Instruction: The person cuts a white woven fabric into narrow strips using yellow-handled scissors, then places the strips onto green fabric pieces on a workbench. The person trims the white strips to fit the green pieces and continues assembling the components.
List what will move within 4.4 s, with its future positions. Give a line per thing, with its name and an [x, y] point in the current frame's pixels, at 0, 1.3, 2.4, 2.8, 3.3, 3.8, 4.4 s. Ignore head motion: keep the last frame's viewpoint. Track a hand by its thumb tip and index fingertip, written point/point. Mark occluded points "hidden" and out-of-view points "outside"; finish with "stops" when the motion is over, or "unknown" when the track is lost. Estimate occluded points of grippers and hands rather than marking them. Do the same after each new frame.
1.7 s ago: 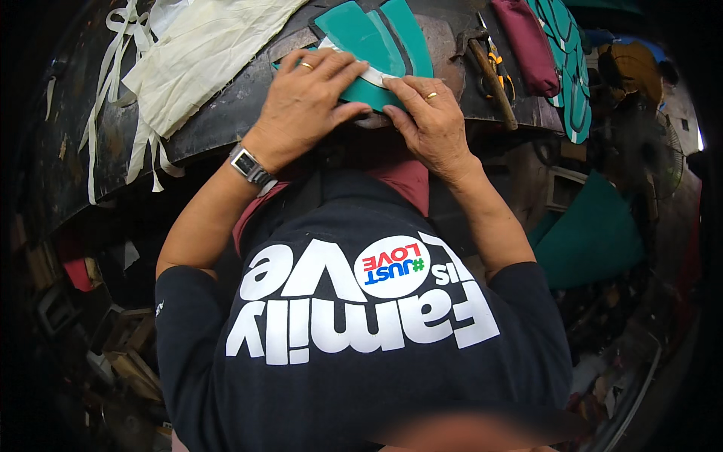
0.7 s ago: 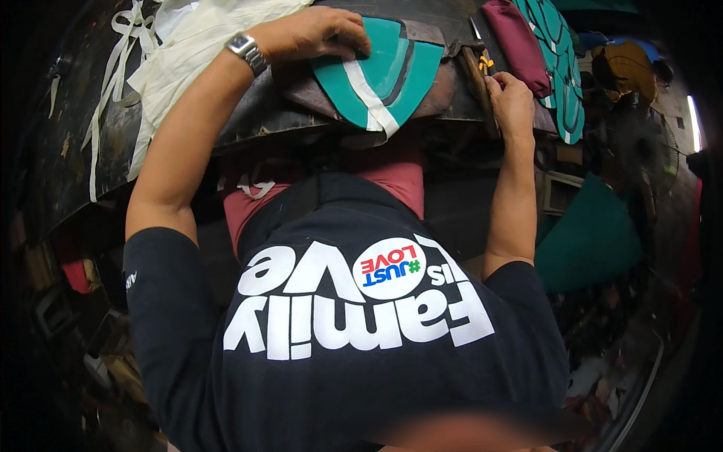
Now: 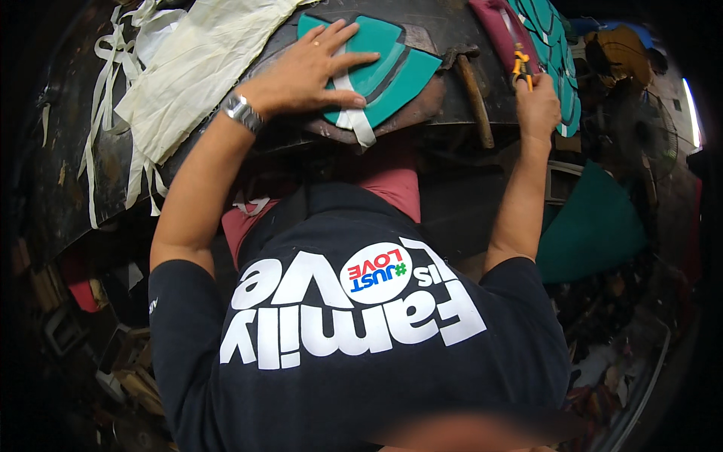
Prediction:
green fabric shoe upper: [371, 68] [358, 81] stops
yellow-handled scissors: [520, 59] [410, 158] [399, 162] [396, 154] [398, 151] [394, 135] [397, 183]
white fabric strip: [357, 120] [343, 138] [338, 149] [338, 147] [340, 148] [337, 148] [339, 166]
left hand: [356, 95]/[372, 53] [330, 147]/[340, 133] [327, 157]/[339, 149] [332, 167]/[341, 157] [333, 167]/[342, 159] [321, 166]/[329, 149] [330, 183]/[347, 151]
right hand: [518, 78]/[530, 80] [444, 178]/[412, 170] [443, 161]/[397, 180] [442, 151]/[398, 170] [439, 145]/[401, 165] [425, 166]/[405, 157] [424, 215]/[411, 197]

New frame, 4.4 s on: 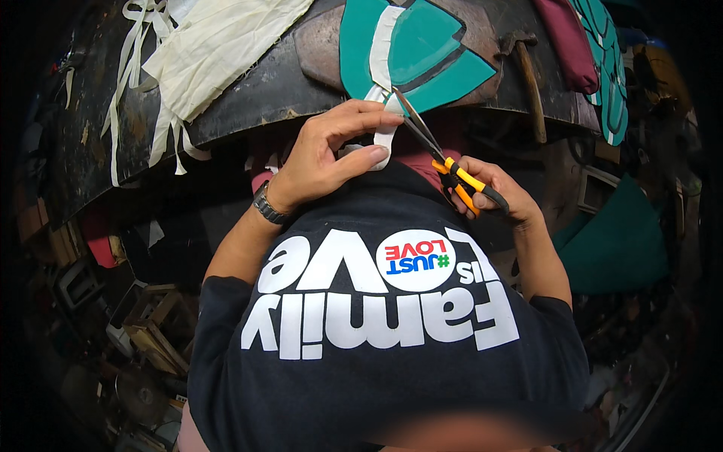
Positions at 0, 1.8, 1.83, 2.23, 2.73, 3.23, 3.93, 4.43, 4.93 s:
green fabric shoe upper: [411, 52] [411, 52] [411, 52] [411, 52] [411, 52] [411, 52] [420, 69] [414, 65] [413, 66]
yellow-handled scissors: [444, 164] [473, 141] [474, 141] [470, 146] [518, 135] [547, 52] [549, 62] stops
white fabric strip: [384, 138] [401, 127] [401, 127] [398, 144] [424, 152] [389, 77] [382, 82] [421, 94] [436, 88]
left hand: [374, 154]/[396, 123] [423, 91]/[440, 75] [423, 93]/[441, 80] [426, 102]/[443, 93] [445, 131]/[464, 122] [425, 46]/[428, 23] [416, 44]/[419, 21] [448, 79]/[456, 50] [448, 74]/[453, 40]
right hand: [469, 202]/[455, 181] [502, 177]/[479, 160] [502, 180]/[479, 162] [478, 192]/[482, 172] [516, 169]/[524, 160] [546, 78]/[545, 55] [474, 124]/[454, 93] [477, 79]/[483, 56] [466, 77]/[477, 52]

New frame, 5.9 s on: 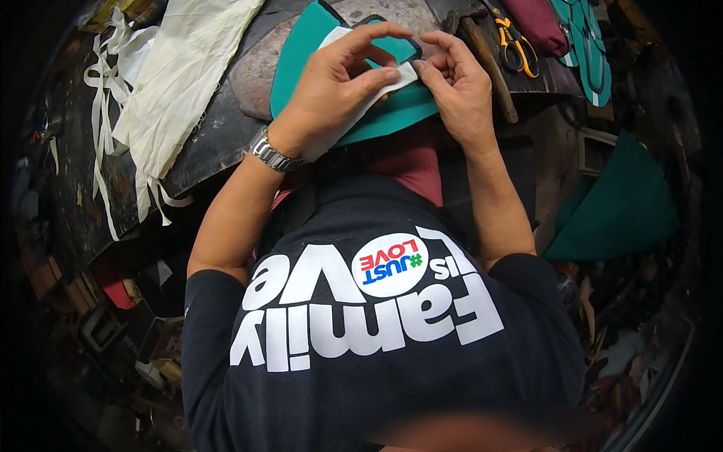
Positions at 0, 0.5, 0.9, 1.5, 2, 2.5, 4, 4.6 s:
white fabric strip: [356, 113] [355, 120] [348, 129] [357, 102] [351, 106] [327, 129] [333, 123] [346, 104]
left hand: [397, 76]/[403, 36] [394, 78]/[396, 46] [398, 84]/[396, 48] [342, 112]/[345, 86] [339, 100]/[345, 83] [269, 143]/[289, 131] [314, 167]/[296, 152] [323, 113]/[308, 111]
right hand: [417, 65]/[421, 39] [411, 70]/[417, 42] [405, 75]/[407, 42] [410, 83]/[395, 79] [388, 120]/[375, 93] [384, 124]/[368, 96] [380, 137]/[374, 94] [384, 142]/[370, 96]

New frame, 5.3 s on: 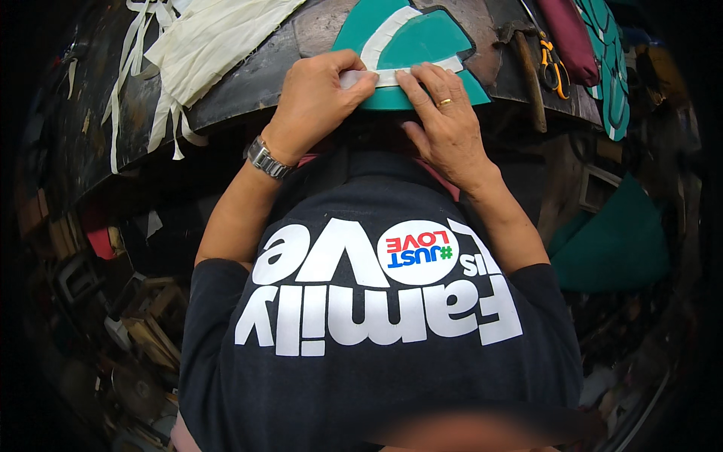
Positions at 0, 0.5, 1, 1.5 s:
white fabric strip: [391, 77] [400, 76] stops
right hand: [407, 125]/[400, 75] [405, 127]/[389, 79] [393, 123]/[380, 75] [620, 311]/[588, 323]

